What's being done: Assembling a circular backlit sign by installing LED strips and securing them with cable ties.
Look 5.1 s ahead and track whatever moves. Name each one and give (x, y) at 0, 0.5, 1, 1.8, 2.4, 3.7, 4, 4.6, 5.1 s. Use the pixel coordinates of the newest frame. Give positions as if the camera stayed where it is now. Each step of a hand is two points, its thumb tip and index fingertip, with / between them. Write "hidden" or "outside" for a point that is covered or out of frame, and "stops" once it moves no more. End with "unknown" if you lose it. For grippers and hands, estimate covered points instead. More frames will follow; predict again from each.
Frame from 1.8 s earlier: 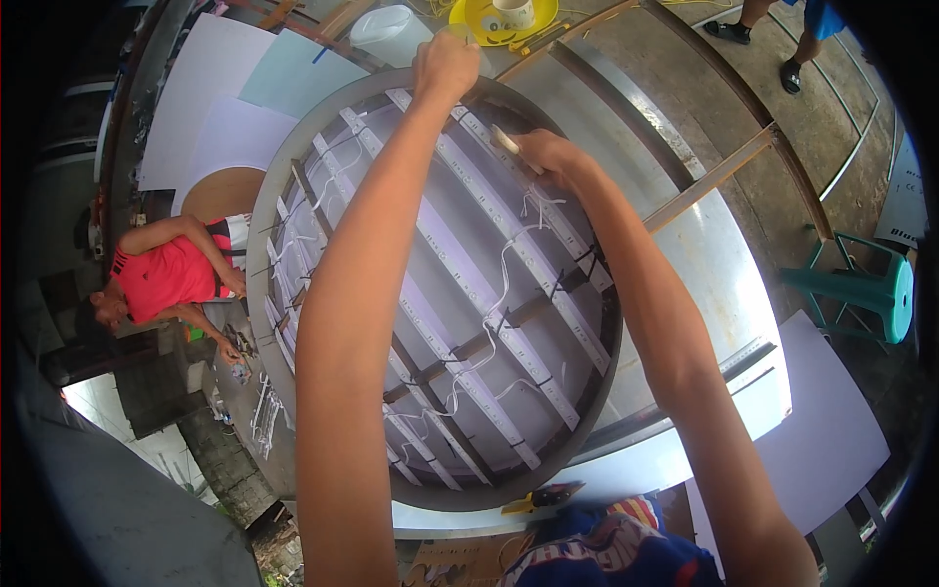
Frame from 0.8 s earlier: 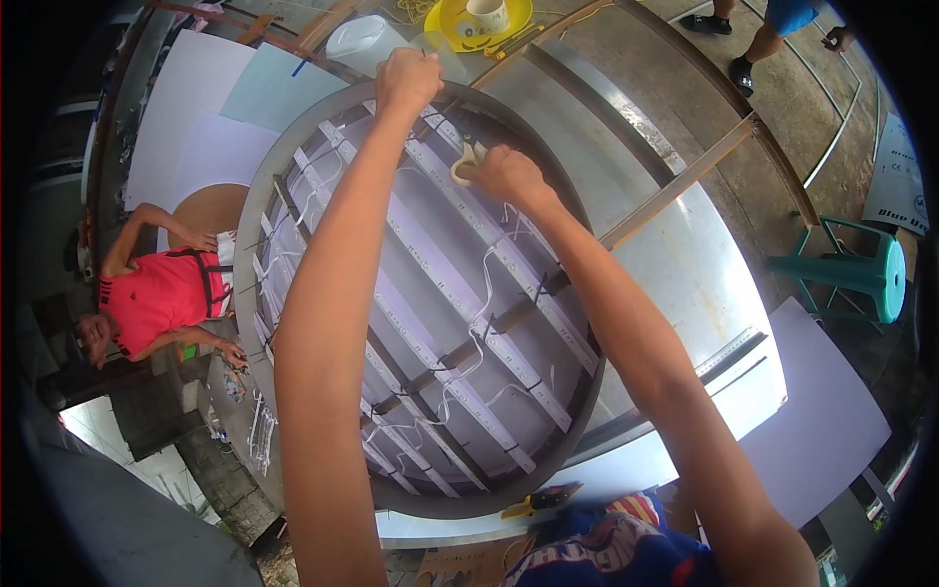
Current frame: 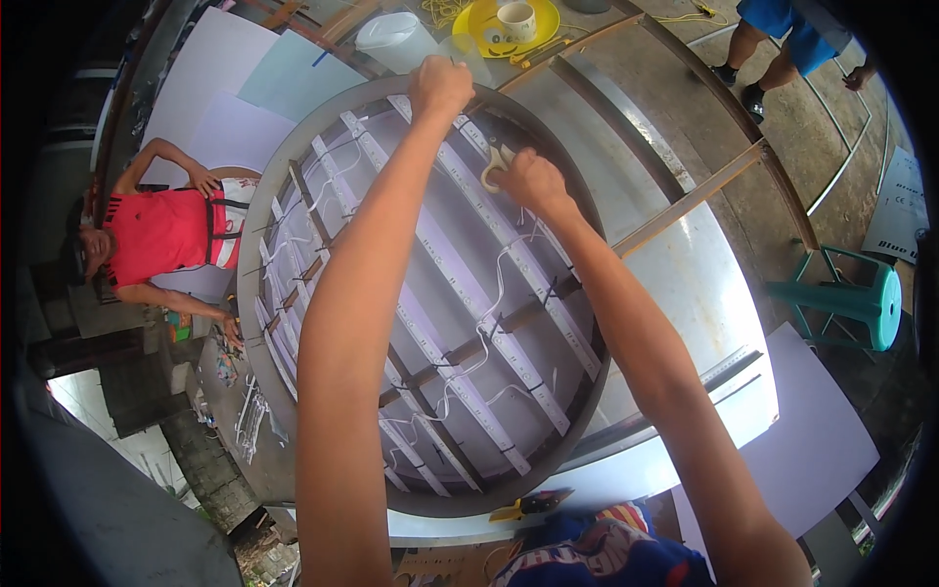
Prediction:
cream-handled scissors: (496, 160) (489, 161) (498, 160) (497, 162) (516, 160) (595, 489) (543, 532) outside (619, 560)
black cable tie: hidden hidden hidden hidden hidden hidden hidden (381, 501) (386, 525)
left hand: (460, 64)/(460, 79) (476, 67)/(469, 85) (448, 67)/(456, 84) (470, 68)/(473, 86) (433, 9)/(436, 30) (343, 528)/(353, 535) (362, 505)/(366, 506) (382, 500)/(382, 496) (405, 528)/(402, 526)
right hand: (486, 171)/(522, 162) (483, 172)/(511, 169) (493, 172)/(519, 165) (489, 177)/(524, 167) (512, 175)/(537, 171) (574, 536)/(603, 489) (532, 561)/(541, 532) outside (602, 583)/(604, 565)

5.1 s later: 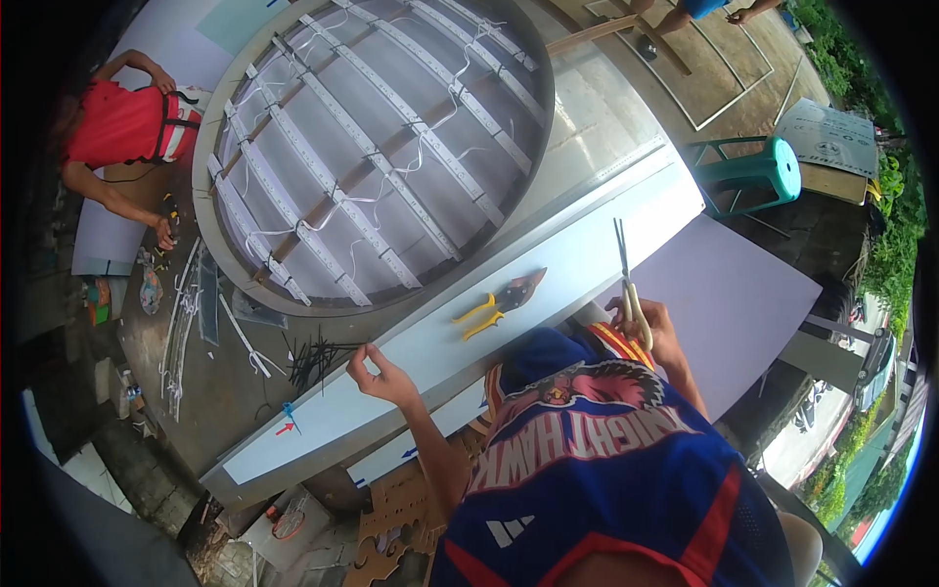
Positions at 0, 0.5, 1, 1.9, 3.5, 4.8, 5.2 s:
cream-handled scissors: (628, 288) (695, 237) (713, 351) (784, 293) outside outside outside
black cable tie: (346, 346) (603, 283) hidden hidden hidden hidden hidden
left hand: (370, 346)/(366, 345) (615, 285)/(603, 275) (656, 304)/(636, 306) (749, 216)/(741, 223) (655, 23)/(647, 29) outside outside
right hand: (624, 325)/(613, 311) (699, 267)/(690, 260) (706, 363)/(697, 361) (784, 289)/(779, 289) outside outside outside

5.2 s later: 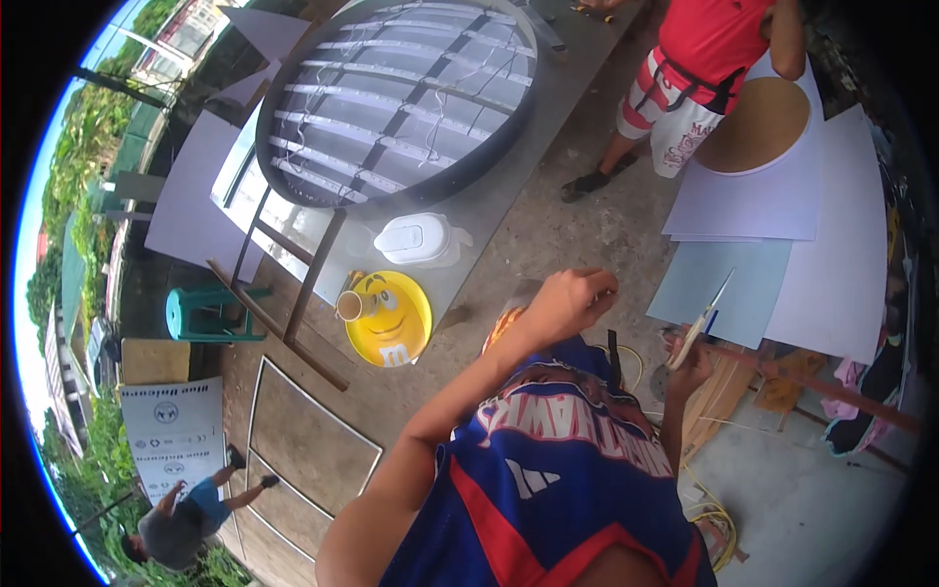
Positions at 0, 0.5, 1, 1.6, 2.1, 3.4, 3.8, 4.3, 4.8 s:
cream-handled scissors: (701, 321) (613, 158) (550, 98) (587, 98) (557, 116) (551, 100) stops
black cable tie: hidden hidden (430, 153) (425, 173) (429, 176) (433, 172) (441, 160) hidden hidden
left hand: (610, 299)/(609, 290) (531, 170)/(527, 167) (440, 165)/(434, 166) (425, 175)/(421, 179) (425, 181)/(420, 183) (435, 175)/(430, 173) (436, 170)/(437, 173) (429, 169)/(430, 172) (438, 167)/(438, 170)
right hand: (681, 340)/(688, 330) (606, 181)/(610, 168) (553, 112)/(551, 98) (591, 100)/(591, 99) (561, 115)/(562, 112) (434, 163)/(441, 167) (443, 151)/(456, 153) (532, 86)/(544, 91) (497, 92)/(503, 100)

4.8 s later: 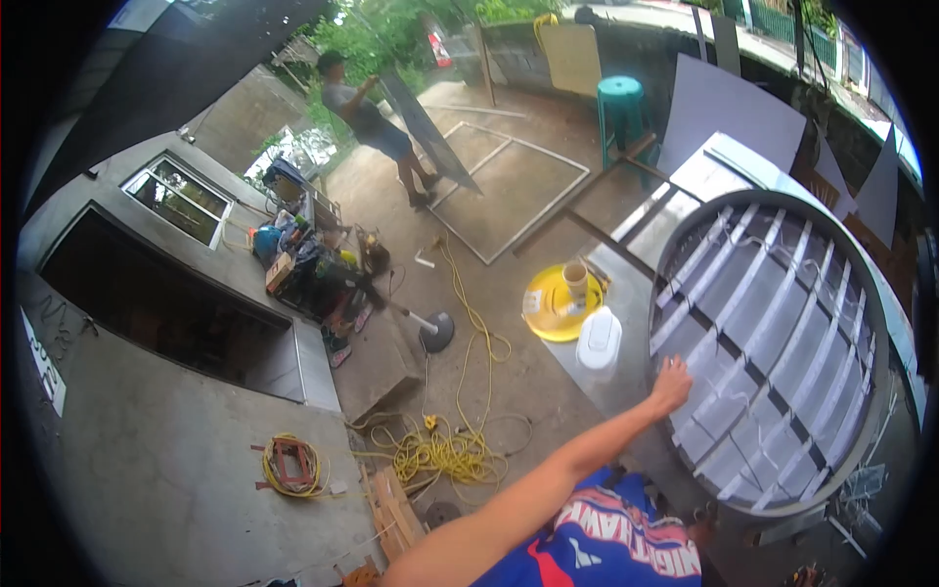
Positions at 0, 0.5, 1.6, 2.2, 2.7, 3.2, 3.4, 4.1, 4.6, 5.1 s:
cream-handled scissors: (707, 512) hidden outside (696, 543) (678, 422) (674, 409) (675, 408) (676, 412) (669, 410) (690, 423)
left hand: (684, 385)/(682, 384) (687, 397)/(686, 396) (683, 387)/(680, 382) (697, 388)/(692, 388) (676, 374)/(670, 376) (680, 366)/(676, 368) (683, 365)/(678, 368) (684, 369)/(680, 370) (678, 355)/(673, 363) (615, 393)/(617, 402)
right hand: (740, 465)/(730, 469) (722, 419)/(712, 420) outside (685, 538)/(695, 541) (666, 446)/(690, 445) (659, 429)/(683, 433) (658, 428)/(680, 434) (669, 427)/(680, 433) (665, 426)/(673, 429) (669, 444)/(688, 448)

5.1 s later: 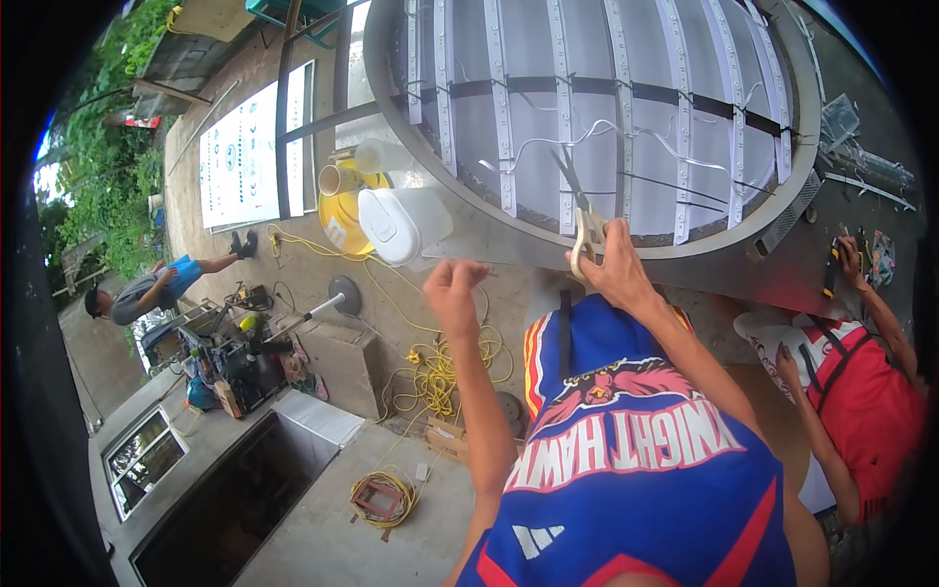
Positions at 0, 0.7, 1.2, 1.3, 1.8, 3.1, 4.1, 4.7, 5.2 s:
cream-handled scissors: (581, 205) (620, 216) (670, 329) (667, 346) (683, 374) (670, 263) (643, 225) (640, 224) (671, 240)
left hand: (463, 264)/(475, 268) (551, 260)/(548, 248) (728, 335)/(753, 264) (790, 455)/(829, 351) unknown
right hand: (574, 256)/(603, 235) (608, 260)/(639, 236) (638, 348)/(649, 342) (639, 361)/(649, 356) (645, 387)/(658, 385) (665, 286)/(680, 299) (639, 244)/(648, 266) (638, 240)/(642, 262) (661, 218)/(667, 243)

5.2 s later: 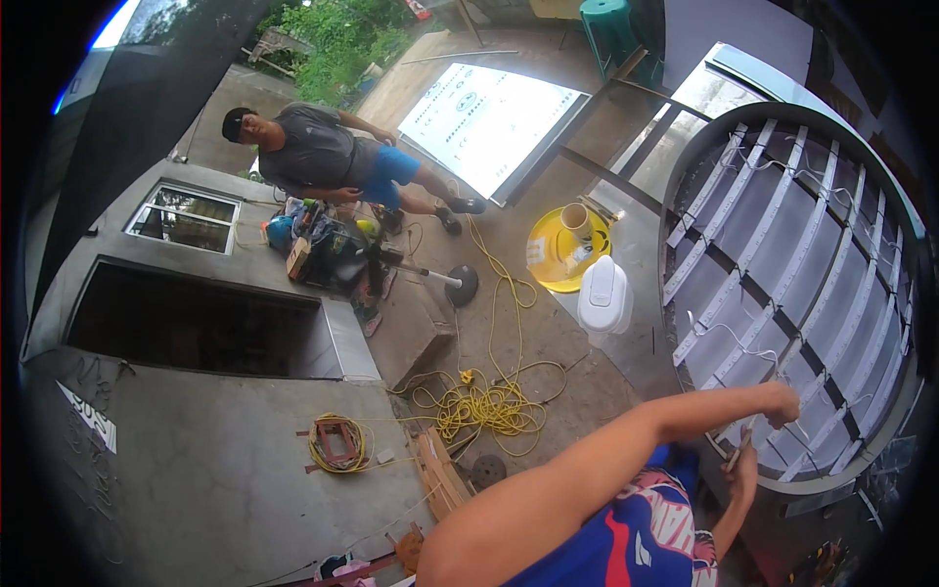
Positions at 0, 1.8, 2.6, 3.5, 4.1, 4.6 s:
cream-handled scissors: (739, 448) (747, 529) (751, 467) (751, 459) (751, 459) (755, 453)
left hand: (772, 422)/(773, 418) (774, 426)/(779, 413) (789, 427)/(785, 414) (791, 442)/(789, 429) stops
right hand: (746, 428)/(735, 448) (723, 533)/(730, 544) (739, 473)/(738, 486) (741, 461)/(739, 477) (742, 460)/(738, 476) (750, 449)/(738, 464)

